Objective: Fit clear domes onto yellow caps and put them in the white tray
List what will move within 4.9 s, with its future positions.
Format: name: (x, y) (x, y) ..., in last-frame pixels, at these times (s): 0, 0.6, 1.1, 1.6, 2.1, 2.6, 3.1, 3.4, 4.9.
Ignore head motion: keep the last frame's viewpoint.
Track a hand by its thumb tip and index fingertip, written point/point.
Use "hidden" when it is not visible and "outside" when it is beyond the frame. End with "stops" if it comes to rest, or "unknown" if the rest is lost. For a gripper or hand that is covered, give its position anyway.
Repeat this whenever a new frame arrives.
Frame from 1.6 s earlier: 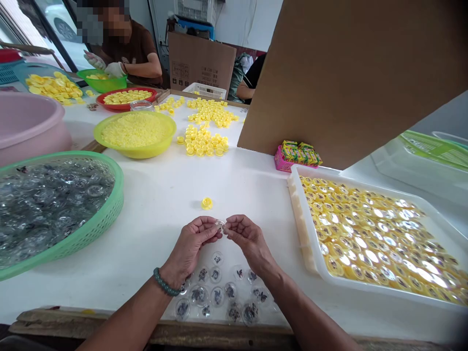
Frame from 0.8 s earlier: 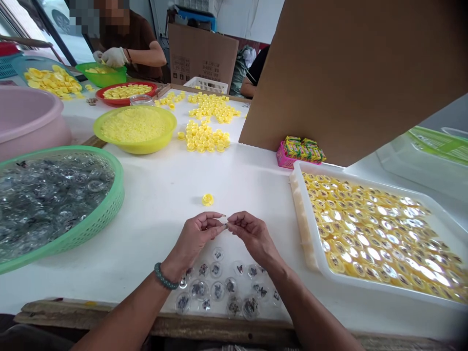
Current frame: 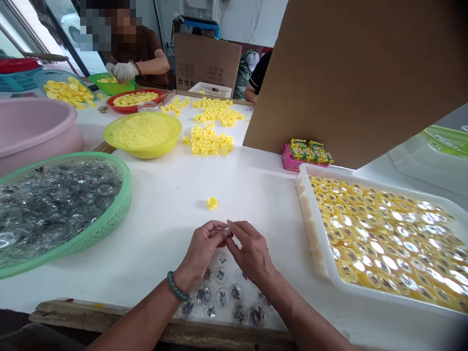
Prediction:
clear plastic dome with dark print: (227, 230) (228, 229) (246, 224) (235, 233) (233, 234) (233, 232) (232, 234) (233, 234) (402, 274)
yellow cap: (212, 203) (212, 203) (215, 203) (230, 234) (231, 235) (231, 233) (231, 235) (232, 235) (402, 275)
left hand: (232, 231)/(230, 231) (229, 224)/(229, 230) (219, 207)/(220, 202) (232, 237)/(237, 222) (227, 232)/(232, 221) (225, 231)/(232, 223) (226, 231)/(232, 222) (230, 230)/(232, 222) unknown
right hand: (232, 237)/(223, 223) (229, 234)/(225, 228) (244, 229)/(241, 217) (239, 239)/(229, 229) (237, 237)/(230, 232) (238, 236)/(233, 233) (236, 237)/(231, 233) (238, 237)/(234, 238) (394, 277)/(399, 280)

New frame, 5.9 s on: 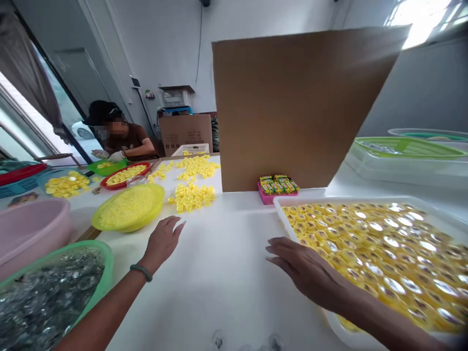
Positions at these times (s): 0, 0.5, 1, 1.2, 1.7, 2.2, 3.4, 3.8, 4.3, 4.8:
bunch of yellow caps: (192, 198) (192, 198) (192, 200) (191, 201) (191, 203) (193, 207) (197, 265) (196, 275) (202, 268) (202, 268)
yellow cap: hidden hidden hidden hidden hidden hidden hidden hidden (200, 307) (208, 315)
left hand: (183, 224)/(182, 219) (189, 196)/(185, 190) unknown
right hand: (272, 255)/(265, 252) (199, 191)/(196, 190) (192, 192)/(194, 185) (192, 194)/(194, 187) (191, 192)/(194, 185) (194, 197)/(195, 189) (196, 254)/(201, 233) (198, 264)/(201, 243) outside outside

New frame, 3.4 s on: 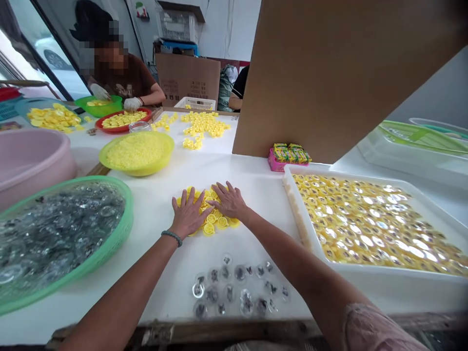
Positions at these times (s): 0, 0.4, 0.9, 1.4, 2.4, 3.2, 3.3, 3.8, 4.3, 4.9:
round red tray of yellow caps: (124, 120) (124, 120) (124, 120) (124, 120) (124, 120) (157, 106) (156, 107) (173, 116) (220, 175) (209, 173)
yellow cap: hidden hidden (214, 238) (221, 244) (232, 248) stops
right hand: (211, 202)/(214, 186) (217, 208)/(218, 192) (237, 270)/(229, 273) (243, 280)/(235, 282) (247, 252)/(240, 238) (179, 88)/(179, 99) (174, 94)/(173, 99) (196, 109)/(195, 106) (247, 170)/(242, 168) (233, 171)/(229, 170)

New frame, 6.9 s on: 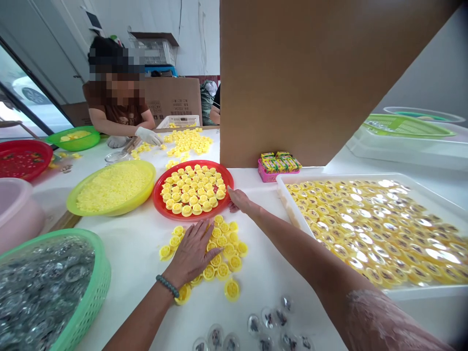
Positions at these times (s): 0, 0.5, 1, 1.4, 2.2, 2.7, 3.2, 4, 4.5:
yellow cap: (232, 289) (232, 289) (232, 289) (232, 289) (232, 289) (232, 289) (232, 289) (239, 290) (242, 290)
clear plastic dome with dark print: hidden hidden (248, 326) (255, 326) (242, 332) (235, 330) (236, 336) (241, 297) (240, 296)
left hand: (218, 249)/(216, 223) (224, 273)/(224, 258) (237, 313)/(236, 302) (252, 332)/(256, 331) (240, 330)/(237, 310) (236, 328)/(229, 320) (236, 329)/(241, 328) (234, 300)/(239, 296) (233, 297)/(242, 295)
right hand: (224, 184)/(223, 191) (251, 293)/(245, 288) (258, 333)/(249, 323) (252, 307)/(248, 303) (248, 338)/(249, 295) (240, 331)/(236, 322) (241, 341)/(230, 324) (246, 303)/(238, 298) (246, 302)/(244, 303)

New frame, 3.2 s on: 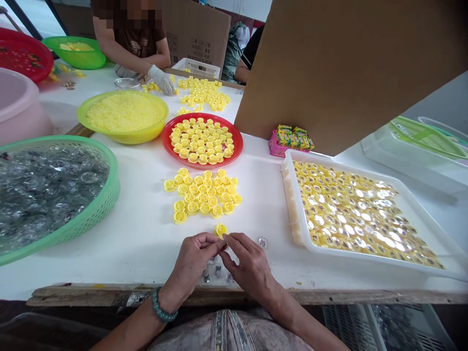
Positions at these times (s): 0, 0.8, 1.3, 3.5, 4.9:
yellow cap: (221, 231) (226, 228) (228, 229) (333, 231) hidden
clear plastic dome with dark print: (222, 246) (230, 228) (229, 228) (344, 230) hidden
left hand: (224, 241)/(226, 243) (224, 228)/(228, 227) (223, 227)/(230, 228) (232, 237)/(226, 233) (250, 231)/(250, 227)
right hand: (225, 250)/(220, 238) (233, 232)/(227, 228) (232, 232)/(231, 233) (343, 236)/(344, 228) (257, 242)/(255, 226)

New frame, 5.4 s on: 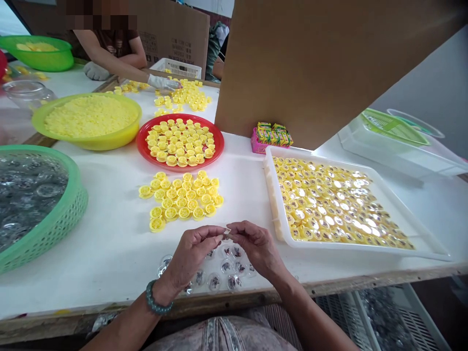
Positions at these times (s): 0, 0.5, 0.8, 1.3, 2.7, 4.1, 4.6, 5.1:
clear plastic dome with dark print: (227, 232) (222, 245) (224, 247) (221, 234) (234, 237) (230, 233) stops
yellow cap: hidden hidden hidden hidden (210, 225) (225, 234) (227, 238) (227, 237)
left hand: (223, 237)/(229, 231) (227, 245)/(224, 251) (223, 245)/(218, 245) (221, 234)/(215, 235) (211, 230)/(212, 221) (217, 238)/(225, 233) (222, 235)/(226, 236) (233, 233)/(224, 234)
right hand: (231, 235)/(228, 230) (230, 243)/(223, 235) (226, 238)/(221, 233) (222, 236)/(220, 224) (231, 243)/(229, 231) (236, 236)/(225, 227) (234, 239)/(224, 236) (230, 241)/(228, 242)

